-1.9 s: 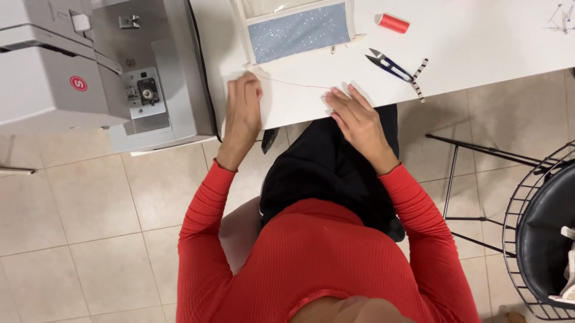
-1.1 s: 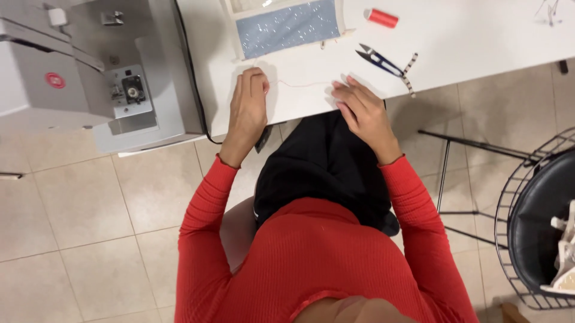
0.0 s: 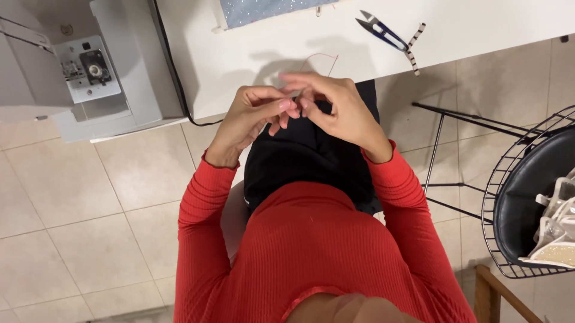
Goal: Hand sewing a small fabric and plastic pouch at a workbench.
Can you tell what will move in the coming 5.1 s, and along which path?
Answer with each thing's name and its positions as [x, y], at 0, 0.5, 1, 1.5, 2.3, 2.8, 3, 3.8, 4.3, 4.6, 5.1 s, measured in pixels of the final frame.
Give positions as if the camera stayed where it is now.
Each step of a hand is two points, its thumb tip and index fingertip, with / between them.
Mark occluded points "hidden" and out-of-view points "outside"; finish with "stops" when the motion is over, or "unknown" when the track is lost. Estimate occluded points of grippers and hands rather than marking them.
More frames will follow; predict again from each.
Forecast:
needle with red thread: [316, 57] [312, 58] [313, 59] [317, 61] [320, 57] [322, 60] [323, 64] [293, 74] [300, 66] [293, 63] [252, 93]
dark blue thread snips: [384, 32] [384, 32] [384, 32] [384, 32] [384, 32] [384, 32] [384, 32] [384, 32] [436, 23] [417, 37] [417, 37]
left hand: [285, 103]/[292, 105] [286, 104]/[293, 105] [293, 108]/[299, 100] [293, 106]/[288, 101] [286, 78]/[292, 79] [284, 71]/[283, 89] [286, 74]/[281, 95] [273, 81]/[265, 93] [249, 71]/[252, 60] [245, 64]/[246, 61] [166, 66]/[165, 63]
right hand: [298, 108]/[281, 77] [306, 83]/[306, 81] [307, 87]/[306, 84] [304, 89]/[303, 91] [297, 83]/[295, 85] [293, 84]/[291, 85] [298, 82]/[295, 85] [310, 70]/[310, 70] [397, 54]/[395, 46] [356, 76]/[354, 68] [332, 127]/[323, 116]

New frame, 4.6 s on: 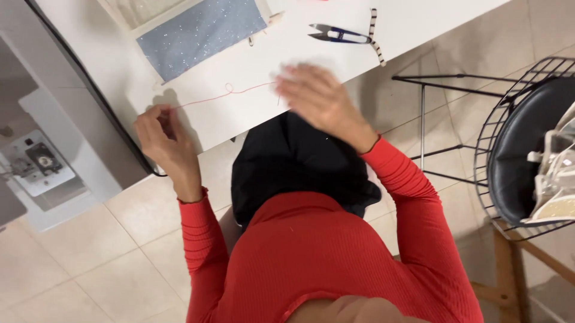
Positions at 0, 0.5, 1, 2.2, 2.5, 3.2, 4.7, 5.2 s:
needle with red thread: [229, 90] [195, 128] [199, 95] [170, 87] [170, 87] [55, 115] [29, 109] [29, 109]
dark blue thread snips: [341, 35] [341, 35] [341, 35] [341, 35] [341, 35] [292, 7] stops
clear plastic and blue fabric pouch: [196, 25] [196, 25] [196, 25] [196, 25] [196, 25] [196, 25] [177, 63] [172, 56]
left hand: [170, 109]/[168, 108] [91, 128]/[86, 128] [124, 125]/[117, 126] [233, 150]/[239, 137] [280, 116]/[256, 73] [135, 119]/[74, 102] [163, 123]/[160, 111] [163, 122]/[160, 106]
right hand: [282, 99]/[279, 91] [279, 146]/[265, 139] [265, 102]/[262, 80] [292, 114]/[282, 108] [279, 81]/[272, 53] [231, 36]/outside unknown

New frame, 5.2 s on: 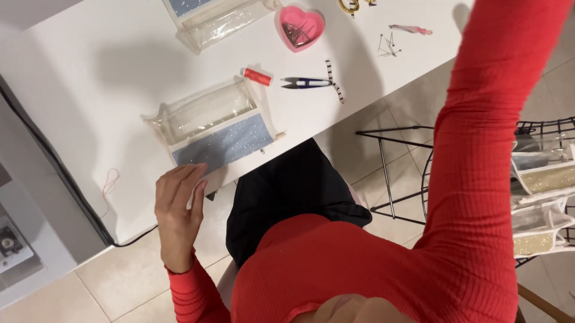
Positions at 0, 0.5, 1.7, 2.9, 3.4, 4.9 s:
long cream binding tape: hidden hidden [335, 114] [336, 114] [338, 113] [345, 107]
left hand: [206, 180]/[205, 167] [188, 177]/[182, 165] [201, 166]/[197, 162] [213, 173]/[200, 166] [208, 173]/[205, 170] [227, 159]/[226, 156]

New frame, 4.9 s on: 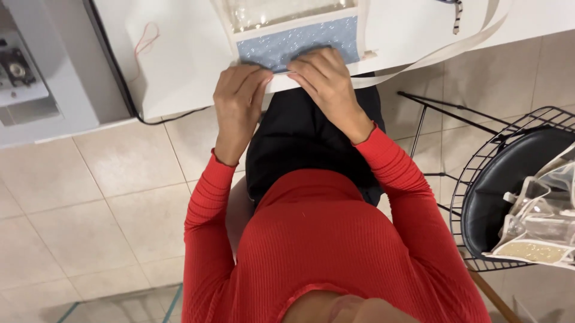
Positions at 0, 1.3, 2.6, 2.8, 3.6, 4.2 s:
dark blue thread snips: [447, 2] hidden hidden hidden [377, 87] [371, 86]
long cream binding tape: [440, 56] [437, 53] [381, 48] [384, 48] [402, 46] [401, 44]
left hand: [270, 77]/[270, 72] [294, 72]/[294, 67] [353, 65]/[354, 64] [353, 64]/[352, 64] [362, 72]/[359, 71] [359, 73]/[357, 72]
right hand: [287, 73]/[287, 64] [351, 62]/[354, 55] [392, 14]/[400, 13] unknown

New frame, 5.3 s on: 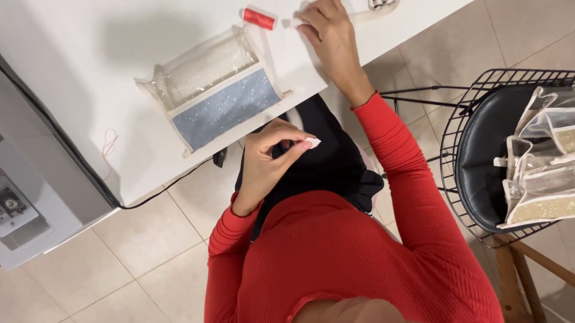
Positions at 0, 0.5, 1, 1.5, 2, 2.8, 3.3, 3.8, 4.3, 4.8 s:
long cream binding tape: [359, 16] [320, 58] [298, 57] [312, 58] [320, 57] [312, 68] [316, 57] [295, 52] [310, 51] [303, 21]
short cream tape strip: [311, 143] [284, 97] [271, 94] [280, 96] [282, 98] [244, 90] [236, 89] [224, 90] [218, 86] [197, 109]
left hand: [310, 143]/[308, 136] [278, 97]/[275, 86] [267, 95]/[270, 86] [281, 102]/[280, 90] [270, 98]/[271, 91] [191, 111]/[194, 105] [165, 123]/[169, 112] [166, 122]/[161, 119] [298, 62]/[292, 63] [276, 58]/[277, 70]
right hand: [299, 26]/[299, 14] [308, 86]/[319, 80] [277, 106]/[277, 100] [282, 98]/[287, 101] [289, 99]/[282, 81] [302, 64]/[305, 61] [309, 58]/[312, 48] [305, 47]/[308, 38] [299, 65]/[304, 56] [322, 16]/outside

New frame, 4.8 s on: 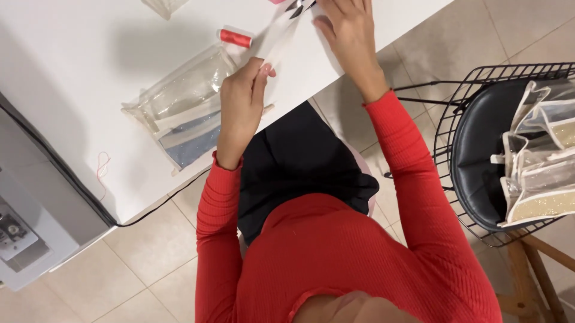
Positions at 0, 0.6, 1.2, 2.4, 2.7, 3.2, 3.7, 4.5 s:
dark blue thread snips: [304, 6] [310, 71] [286, 87] [311, 52] [315, 26] [326, 15] [332, 24] [332, 24]
long cream binding tape: [282, 38] [268, 35] [270, 41] [285, 26] [285, 26] [285, 26] [285, 26] hidden
short cream tape strip: [193, 121] [194, 117] [191, 116] [193, 135] hidden hidden hidden hidden
short cream tape strip: hidden hidden hidden [194, 142] hidden hidden hidden [298, 159]
left hand: [269, 67]/[271, 78] [262, 68]/[270, 82] [269, 77]/[273, 77] [260, 79]/[263, 82] [203, 119]/[215, 104] unknown
right hand: [315, 20]/outside [313, 63]/[311, 72] [287, 79]/[288, 99] [301, 57]/[305, 55] [312, 30]/[316, 14] [320, 21]/outside [291, 46]/[290, 18] [293, 115]/[296, 132]

